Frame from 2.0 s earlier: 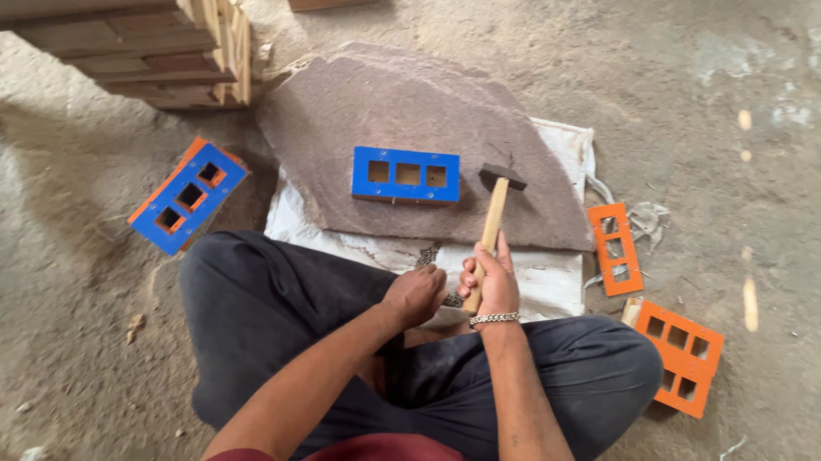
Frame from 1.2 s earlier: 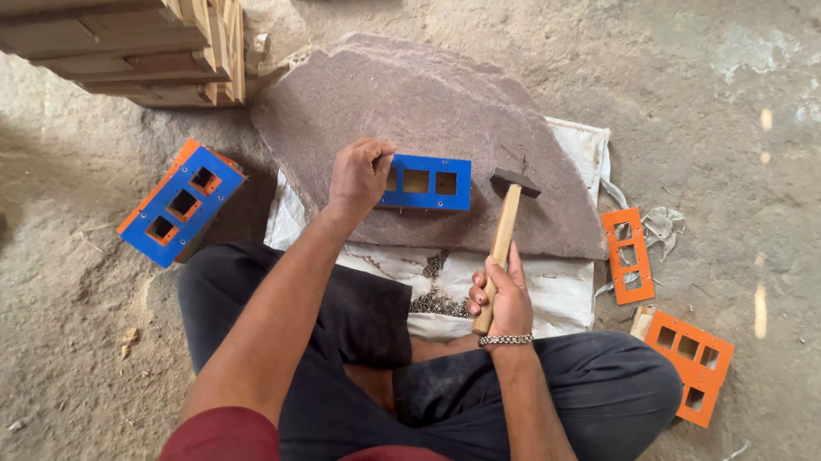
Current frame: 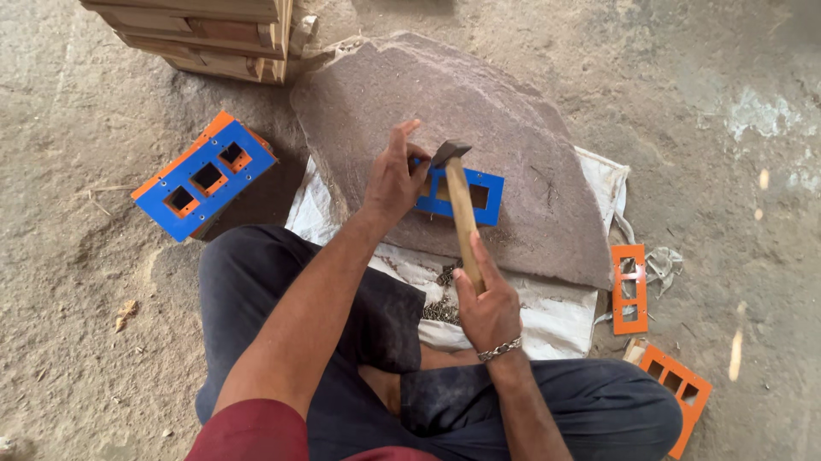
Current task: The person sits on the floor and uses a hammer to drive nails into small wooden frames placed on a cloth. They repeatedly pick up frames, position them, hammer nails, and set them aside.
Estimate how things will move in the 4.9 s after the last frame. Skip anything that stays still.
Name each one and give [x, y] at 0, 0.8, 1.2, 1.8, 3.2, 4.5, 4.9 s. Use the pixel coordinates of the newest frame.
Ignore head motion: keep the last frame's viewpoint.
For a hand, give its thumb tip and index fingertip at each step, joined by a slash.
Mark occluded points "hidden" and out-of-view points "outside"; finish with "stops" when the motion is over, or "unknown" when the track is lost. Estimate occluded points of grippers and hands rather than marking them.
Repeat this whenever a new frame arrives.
hammer with wooden handle: [463, 213] [731, 363] [473, 215] [460, 209] [510, 245] [484, 241] [484, 244]
wooden box with blue three-hole plate: [450, 191] [452, 192] [452, 191] [450, 191] [399, 188] stops
left hand: [426, 161]/[415, 122] [411, 160]/[407, 129] [410, 148]/[413, 140] [404, 146]/[408, 142] [387, 215]/[408, 158] [429, 211]/[434, 207] [428, 166]/[430, 161]
right hand: [456, 276]/[479, 235] [705, 344]/outside [461, 279]/[494, 246] [455, 263]/[486, 231] [488, 275]/[490, 263] [465, 278]/[478, 254] [464, 284]/[479, 258]

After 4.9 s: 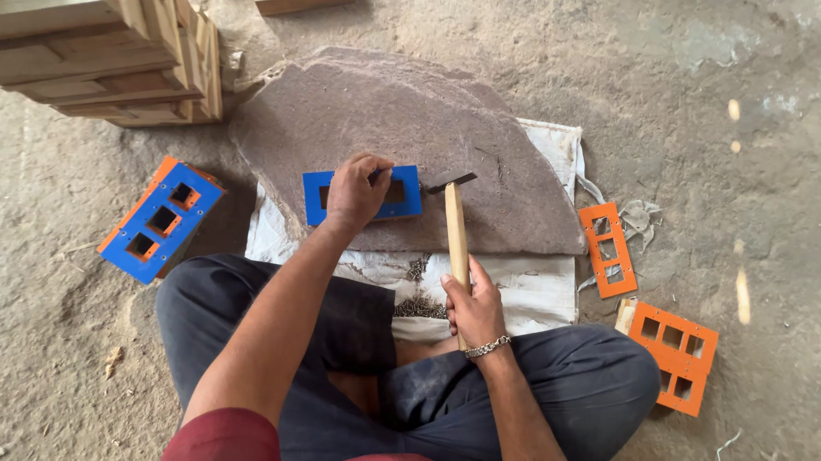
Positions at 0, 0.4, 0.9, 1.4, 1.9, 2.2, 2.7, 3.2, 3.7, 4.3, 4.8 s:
hammer with wooden handle: [457, 234] [464, 223] [442, 212] [437, 214] [442, 215] [701, 358] [498, 206] [488, 232] [486, 235] [490, 232] [450, 227]
left hand: [388, 170]/[389, 165] [400, 177]/[401, 171] [404, 174]/[401, 150] [403, 173]/[389, 143] [396, 175]/[381, 139] [388, 171]/[380, 140] [394, 168]/[385, 141] [427, 306]/[431, 302] [411, 244]/[413, 240] [354, 172]/[357, 164] [364, 178]/[366, 173]
right hand: [443, 277]/[456, 249] [453, 277]/[479, 249] [444, 274]/[467, 232] [443, 274]/[460, 232] [448, 273]/[478, 231] [646, 331]/[702, 299] [480, 270]/[501, 249] [473, 260]/[474, 264] [471, 260]/[474, 265] [475, 269]/[477, 267] [447, 286]/[469, 253]

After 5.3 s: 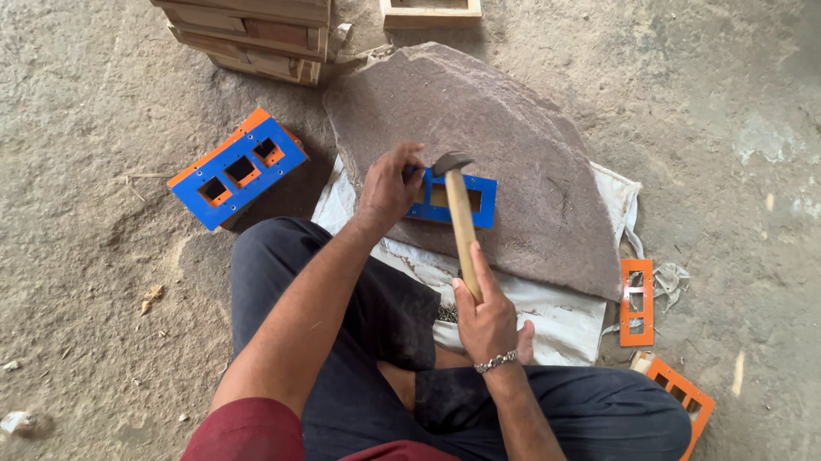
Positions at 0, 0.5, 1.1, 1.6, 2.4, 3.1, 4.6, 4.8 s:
hammer with wooden handle: [462, 220] [461, 223] [467, 224] [524, 248] [534, 252] [534, 252] [515, 261] [500, 262]
wooden box with blue three-hole plate: [441, 196] [441, 198] [440, 198] [443, 196] outside [676, 438] [727, 441] [727, 441]
open rectangular wooden frame: [431, 12] [431, 12] [431, 12] [431, 12] [431, 12] [431, 12] [422, 178] [433, 173]
left hand: [420, 172]/[421, 148] [417, 172]/[405, 142] [407, 168]/[407, 158] [415, 177]/[411, 143] [565, 356]/[617, 285] [402, 137]/[404, 128] [397, 166]/[395, 157] [403, 189]/[420, 163]
right hand: [456, 281]/[479, 243] [453, 281]/[475, 242] [464, 284]/[484, 261] [497, 289]/[521, 275] [686, 401]/[702, 388] [687, 398]/[675, 398] [478, 279]/[474, 265] [460, 290]/[469, 285]

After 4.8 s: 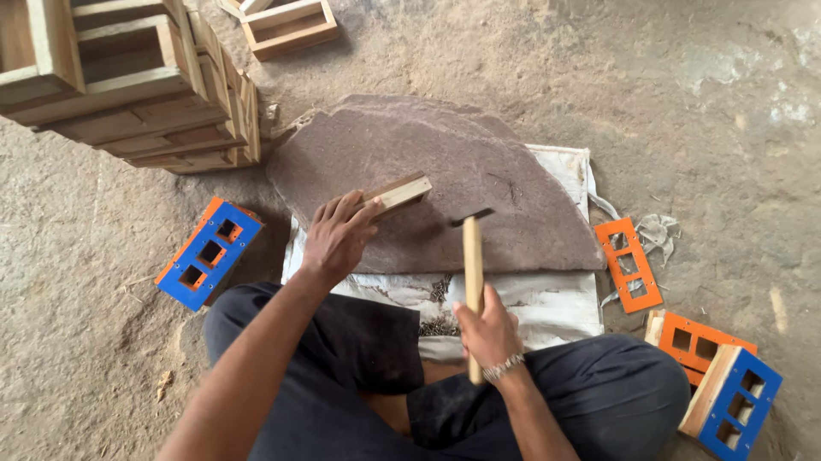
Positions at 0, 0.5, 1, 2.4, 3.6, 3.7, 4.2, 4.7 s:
hammer with wooden handle: [473, 266] [451, 226] [463, 273] [478, 246] [468, 246] stops
open rectangular wooden frame: [382, 205] [390, 202] [387, 206] [410, 205] [400, 221] stops
blue three-hole plate: [210, 254] [210, 254] [210, 254] [222, 249] [390, 213] stops
left hand: [372, 227]/[377, 199] [369, 220]/[385, 201] [362, 228]/[350, 212] [254, 266]/[220, 236] [379, 248]/[346, 213] [378, 249]/[345, 210] [359, 253]/[343, 189] [352, 251]/[347, 203]
right hand: [456, 305]/[467, 297] [457, 269]/[476, 222] [460, 313]/[477, 276] [478, 270]/[496, 244] [419, 247]/[460, 205] [421, 249]/[462, 203] [447, 243]/[423, 179] [444, 242]/[420, 174]

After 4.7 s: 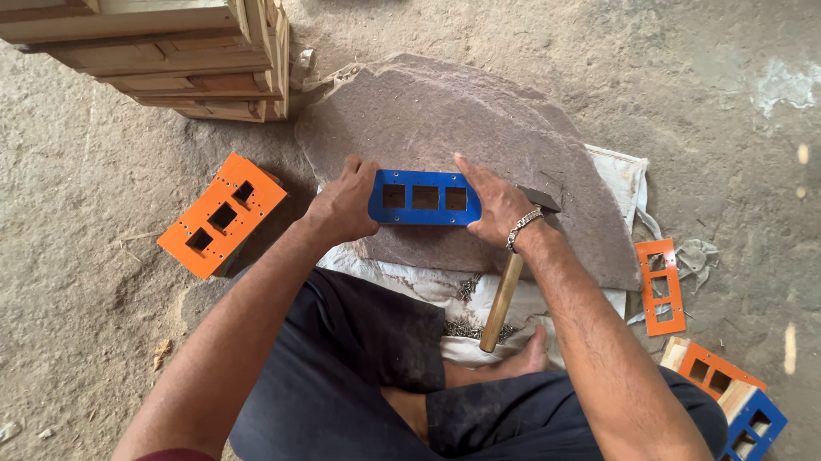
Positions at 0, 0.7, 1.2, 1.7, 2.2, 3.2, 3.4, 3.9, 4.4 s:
hammer with wooden handle: [514, 260] [509, 247] [529, 250] [540, 256] [534, 253] [517, 235] [503, 233] [492, 223] [493, 229]
left hand: [369, 225]/[370, 172] [442, 309]/[455, 288] [452, 302]/[451, 304] [432, 240]/[436, 232] [434, 169]/[437, 163] [448, 182]/[453, 177] [449, 179]/[456, 161] [448, 179]/[438, 138] [447, 182]/[435, 136]
right hand: [466, 229]/[454, 153] [470, 268]/[485, 264] [501, 265]/[498, 265] [502, 276]/[498, 275] [496, 286]/[494, 285] [497, 305]/[527, 266] [492, 298]/[515, 259] [486, 290]/[506, 251] [484, 291]/[504, 251]

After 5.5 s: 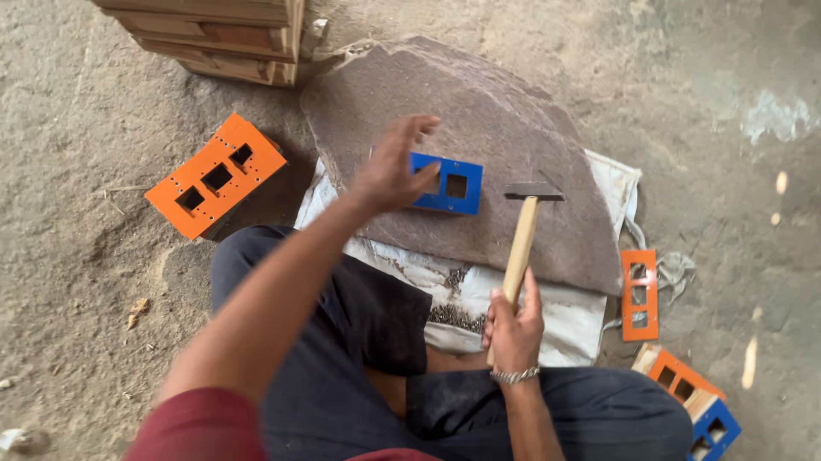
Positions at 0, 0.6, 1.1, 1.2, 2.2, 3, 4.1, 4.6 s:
hammer with wooden handle: [521, 246] [526, 249] [517, 244] [513, 238] [518, 251] [476, 233] [465, 208] [483, 200]
open rectangular wooden frame: [427, 187] [427, 187] [427, 187] [427, 187] [427, 187] [437, 188] [453, 192] [453, 191]
blue three-hole plate: [427, 182] [427, 182] [427, 182] [427, 182] [427, 182] [438, 183] [453, 189] [454, 187]
left hand: [430, 169]/[427, 120] [403, 210]/[436, 130] [424, 308]/[426, 306] [419, 302]/[420, 302] [410, 151]/[413, 144] [410, 159]/[412, 152] [426, 164]/[416, 129] [419, 164]/[407, 126]
right hand: [495, 293]/[525, 268] [512, 270]/[511, 261] [502, 263]/[506, 250] [495, 257]/[498, 251] [502, 270]/[504, 262] [452, 286]/[491, 257] [458, 269]/[479, 229] [477, 265]/[512, 224]

